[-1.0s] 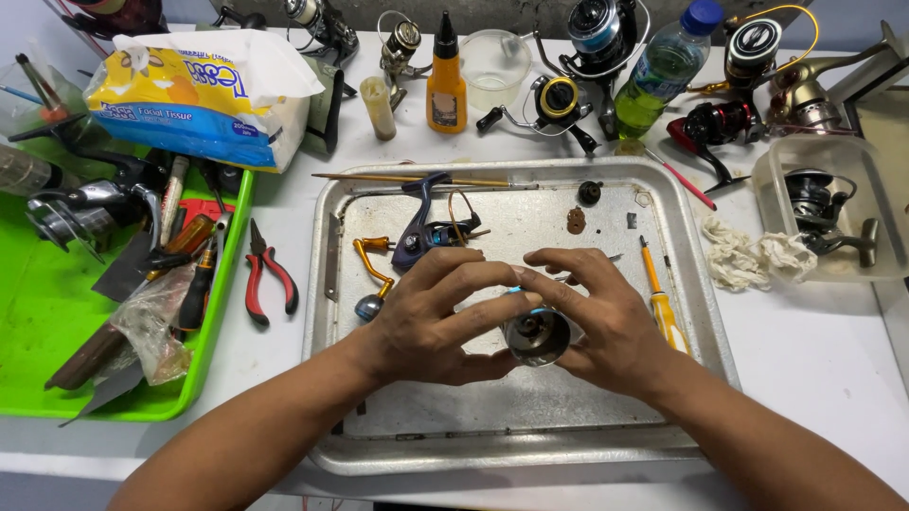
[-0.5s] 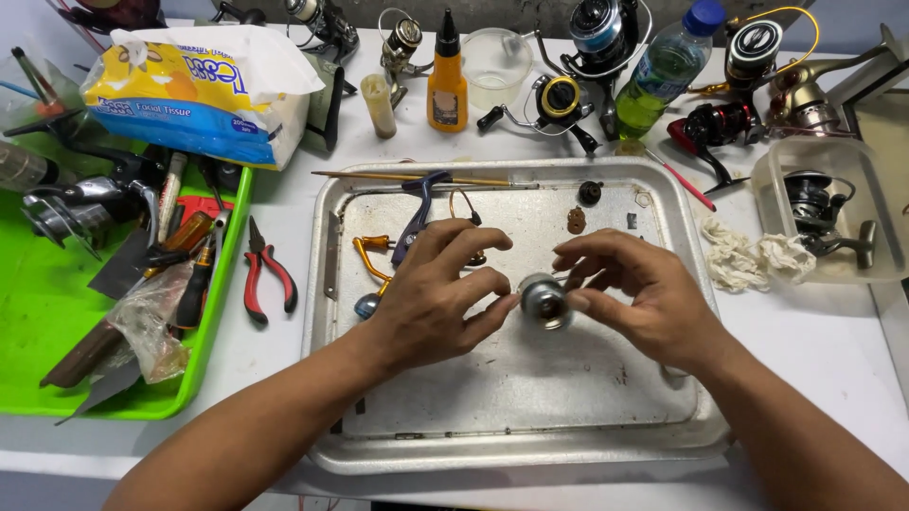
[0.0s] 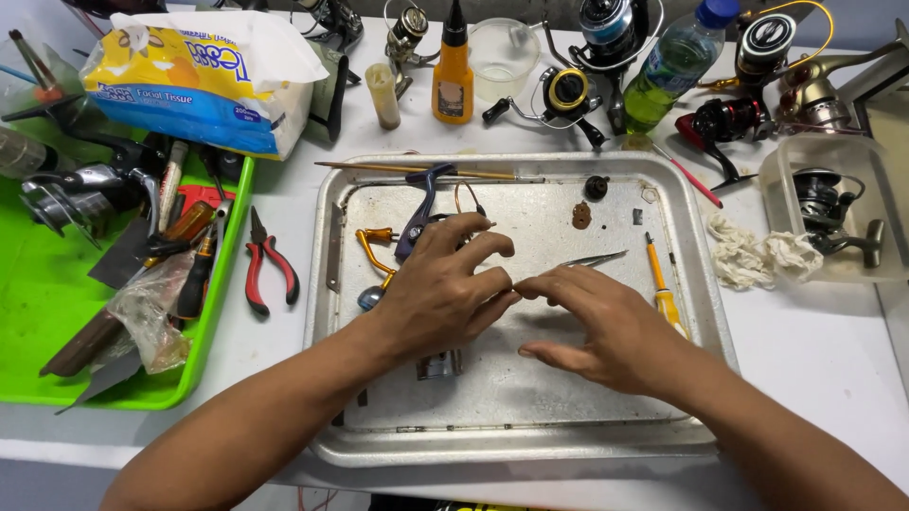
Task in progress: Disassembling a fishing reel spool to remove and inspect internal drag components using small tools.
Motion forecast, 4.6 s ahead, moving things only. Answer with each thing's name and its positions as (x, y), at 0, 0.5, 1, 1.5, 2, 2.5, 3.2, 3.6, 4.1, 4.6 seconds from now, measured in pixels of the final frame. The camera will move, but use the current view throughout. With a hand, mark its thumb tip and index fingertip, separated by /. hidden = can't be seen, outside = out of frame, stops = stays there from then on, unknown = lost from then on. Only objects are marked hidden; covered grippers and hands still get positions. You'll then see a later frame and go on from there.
silver reel spool: (439, 365) (422, 362) (454, 361) (542, 205) (540, 202) (545, 209) stops
dark blue reel body with gold bail: (430, 227) (430, 227) (430, 227) (437, 232) (470, 241) (480, 256) (479, 258) (484, 274) (490, 281) (479, 266)
left hand: (513, 288)/(498, 288) (497, 261)/(491, 247) (434, 209)/(441, 190) (433, 277)/(436, 215) (463, 265)/(483, 228) (484, 276)/(496, 239) (488, 288)/(499, 240) (495, 293)/(517, 255) (485, 306)/(523, 274) (478, 298)/(504, 251)
right hand: (522, 346)/(518, 291) (410, 370)/(455, 347) (472, 390)/(442, 333) (542, 230)/(543, 179) (534, 251)/(541, 203) (515, 267)/(513, 226) (554, 253)/(562, 207) (514, 297)/(507, 280) (537, 330)/(511, 310) (535, 313)/(521, 282)

